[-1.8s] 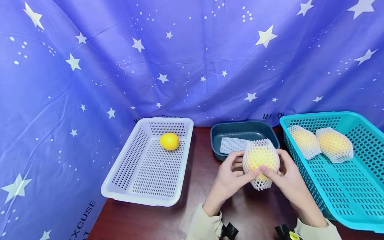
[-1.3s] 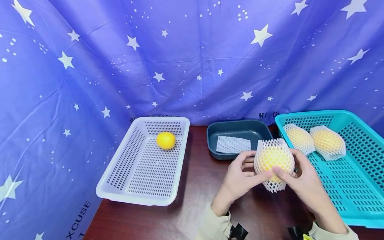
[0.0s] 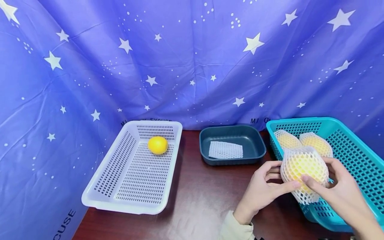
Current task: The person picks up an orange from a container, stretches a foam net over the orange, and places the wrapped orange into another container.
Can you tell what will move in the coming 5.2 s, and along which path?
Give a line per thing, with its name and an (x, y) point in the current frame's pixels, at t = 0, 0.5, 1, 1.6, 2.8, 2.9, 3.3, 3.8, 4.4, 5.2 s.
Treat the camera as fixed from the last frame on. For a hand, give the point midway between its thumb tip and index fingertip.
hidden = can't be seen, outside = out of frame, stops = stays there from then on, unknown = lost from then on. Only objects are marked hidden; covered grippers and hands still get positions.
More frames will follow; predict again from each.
large yellow fruit wrapped in foam net: (304, 173) (319, 170) (327, 173) (326, 179) (316, 188) (315, 187) (315, 186) stops
left hand: (297, 174) (296, 179) (305, 186) (306, 186) (306, 187) (307, 186) (306, 187) (300, 184) (283, 177) (244, 174)
right hand: (316, 168) (331, 164) (339, 166) (337, 173) (323, 186) (324, 185) (329, 187) (330, 181) (297, 178) (258, 170)

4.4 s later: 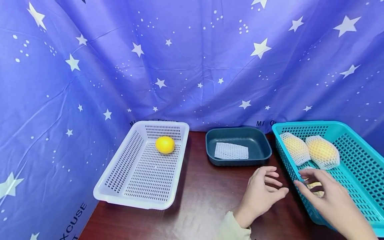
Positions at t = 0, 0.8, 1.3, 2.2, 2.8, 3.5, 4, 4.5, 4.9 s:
left hand: (288, 179) (249, 174) (242, 174) (221, 159) (218, 155) (197, 133) (177, 128) (171, 130) (167, 134)
right hand: (302, 180) (263, 171) (251, 172) (224, 167) (214, 176) (191, 171) (184, 173) stops

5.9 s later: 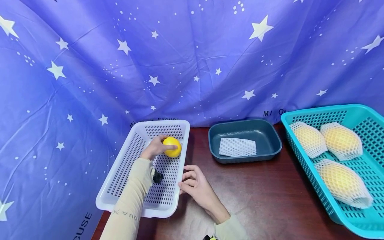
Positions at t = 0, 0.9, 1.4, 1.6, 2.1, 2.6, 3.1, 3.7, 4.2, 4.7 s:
orange: (172, 147) (166, 147) (165, 143) (166, 140) (175, 144) (187, 157) (192, 162) (196, 160) (197, 161) (197, 166)
left hand: (177, 142) (171, 142) (171, 137) (173, 134) (183, 139) (195, 153) (201, 157) (202, 152) (204, 155) (206, 160)
right hand: (185, 176) (185, 177) (186, 176) (188, 174) (195, 166) (196, 163) (198, 162) (203, 160) (205, 161) (208, 166)

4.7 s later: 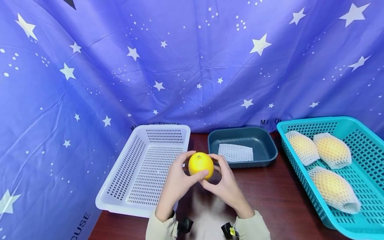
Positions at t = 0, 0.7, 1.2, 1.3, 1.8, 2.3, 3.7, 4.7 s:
orange: (201, 166) (210, 170) (218, 175) (219, 176) (222, 180) (227, 185) (231, 187) (231, 187)
left hand: (207, 162) (215, 166) (225, 172) (227, 173) (230, 178) (233, 180) (234, 186) (235, 186)
right hand: (208, 169) (216, 172) (224, 177) (225, 179) (228, 182) (232, 185) (236, 187) (239, 187)

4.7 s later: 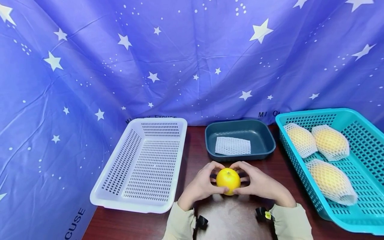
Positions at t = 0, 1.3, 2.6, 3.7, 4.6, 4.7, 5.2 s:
white foam net sleeve: (233, 146) (233, 146) (230, 147) (229, 143) (238, 140) (238, 142) (239, 150)
right hand: (236, 181) (238, 145) (236, 145) (241, 140) (253, 138) (254, 139) (254, 147)

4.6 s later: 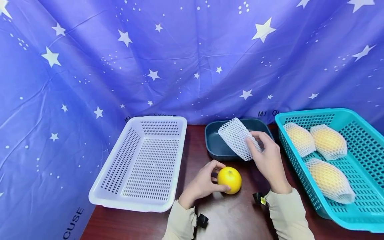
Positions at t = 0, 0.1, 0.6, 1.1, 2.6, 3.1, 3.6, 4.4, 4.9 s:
white foam net sleeve: (239, 139) (239, 140) (240, 149) (232, 161) (236, 182) (230, 170) (233, 166) (229, 169) (228, 168)
left hand: (233, 179) (233, 179) (233, 177) (231, 167) (225, 160) (224, 160) (225, 161) (223, 167) (221, 169)
right hand: (253, 137) (254, 138) (255, 146) (244, 154) (238, 154) (240, 155) (243, 161) (241, 164) (243, 166)

